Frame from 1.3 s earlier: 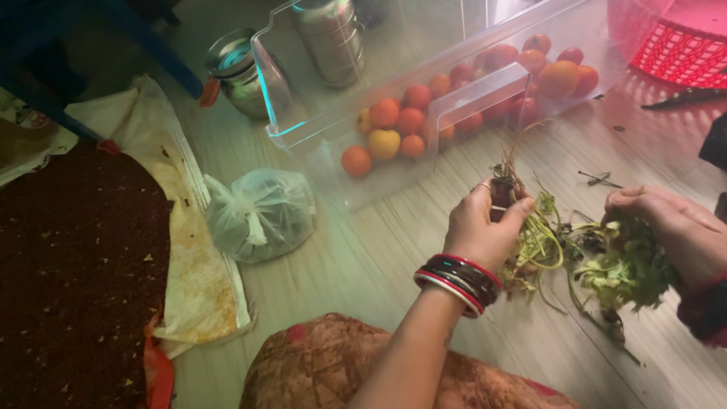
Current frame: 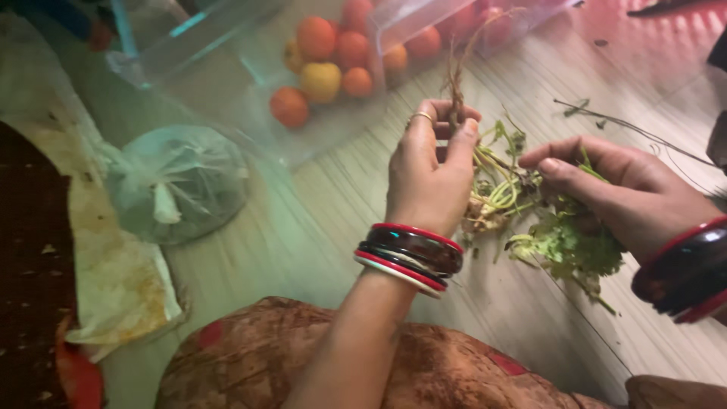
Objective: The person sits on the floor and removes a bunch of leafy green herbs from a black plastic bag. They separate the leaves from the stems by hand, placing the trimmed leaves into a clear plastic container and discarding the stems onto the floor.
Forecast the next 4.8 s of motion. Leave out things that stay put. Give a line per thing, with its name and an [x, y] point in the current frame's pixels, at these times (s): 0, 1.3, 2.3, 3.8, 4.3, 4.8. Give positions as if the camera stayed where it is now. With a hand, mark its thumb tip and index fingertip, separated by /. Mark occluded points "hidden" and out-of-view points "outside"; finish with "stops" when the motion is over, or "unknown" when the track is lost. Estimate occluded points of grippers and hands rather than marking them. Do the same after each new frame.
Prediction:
bunch of green herb leaves: [570, 241] [591, 245] [524, 231] [545, 187] [550, 145] hidden
herb stems with roots: [466, 142] [471, 172] [443, 127] [473, 145] stops
left hand: [472, 125]/[468, 119] [509, 174]/[503, 162] [392, 119]/[389, 113] [204, 22]/[266, 19] [239, 40]/[274, 31] [277, 56]/[306, 41]
right hand: [550, 167]/[525, 165] [570, 176]/[541, 187] [496, 156]/[473, 159] [508, 111]/[508, 108] [433, 53]/[445, 56] [620, 69]/[642, 35]

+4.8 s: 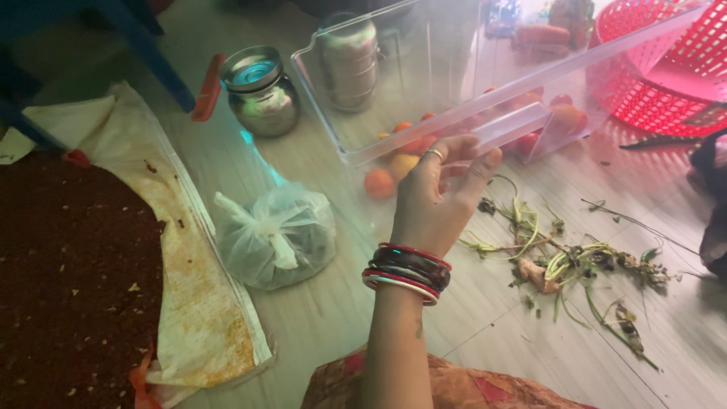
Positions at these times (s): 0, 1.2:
left hand: [493, 157]/[477, 147] [280, 146]/outside
right hand: [645, 177]/[646, 158] [388, 131]/outside

